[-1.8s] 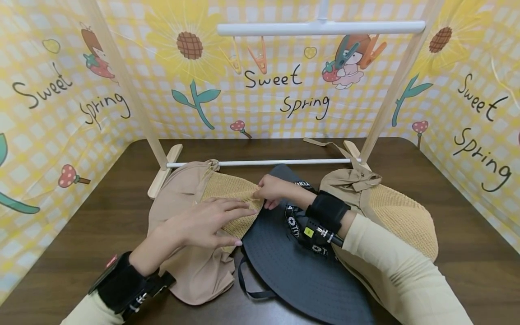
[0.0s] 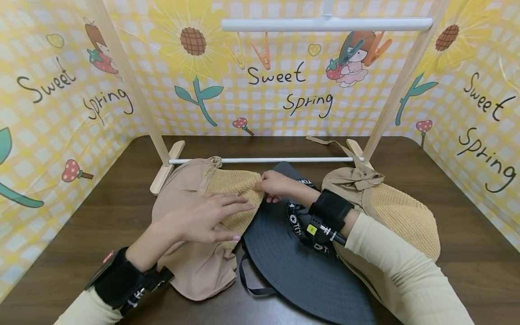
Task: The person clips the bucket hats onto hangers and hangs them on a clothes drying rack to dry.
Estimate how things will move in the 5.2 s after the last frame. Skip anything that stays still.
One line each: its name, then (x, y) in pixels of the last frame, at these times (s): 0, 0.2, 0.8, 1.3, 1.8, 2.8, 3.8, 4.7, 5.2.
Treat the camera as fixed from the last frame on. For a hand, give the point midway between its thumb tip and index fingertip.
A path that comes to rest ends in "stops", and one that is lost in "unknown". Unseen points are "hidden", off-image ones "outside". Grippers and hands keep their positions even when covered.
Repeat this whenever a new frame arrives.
straw bucket hat with pinkish-beige brim: (206, 217) (207, 215) (213, 214) (213, 214) (214, 212) (210, 203) (238, 173) (252, 151) (253, 147)
left hand: (239, 220) (239, 219) (238, 217) (235, 217) (230, 205) (221, 164) (229, 124) (229, 100) (225, 86)
right hand: (249, 189) (246, 182) (244, 167) (241, 164) (235, 158) (218, 139) (232, 109) (239, 94) (237, 89)

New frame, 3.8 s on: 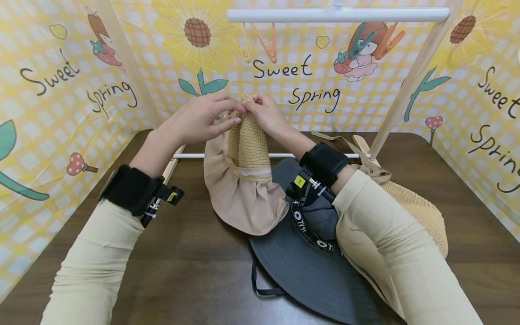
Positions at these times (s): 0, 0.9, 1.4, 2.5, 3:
straw bucket hat with pinkish-beige brim: (243, 170) (257, 148) (258, 143) (260, 135) (260, 135)
left hand: (234, 119) (234, 94) (230, 80) (230, 44) (236, 32)
right hand: (237, 104) (244, 88) (243, 83) (245, 74) (242, 72)

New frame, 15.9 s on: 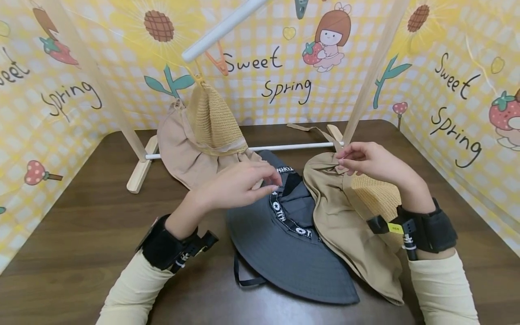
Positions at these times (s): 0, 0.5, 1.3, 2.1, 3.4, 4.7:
left hand: (270, 188) (273, 191) (272, 191) (274, 196) (295, 205) (356, 187)
right hand: (330, 162) (343, 162) (355, 168) (348, 179) (371, 177) (388, 187)

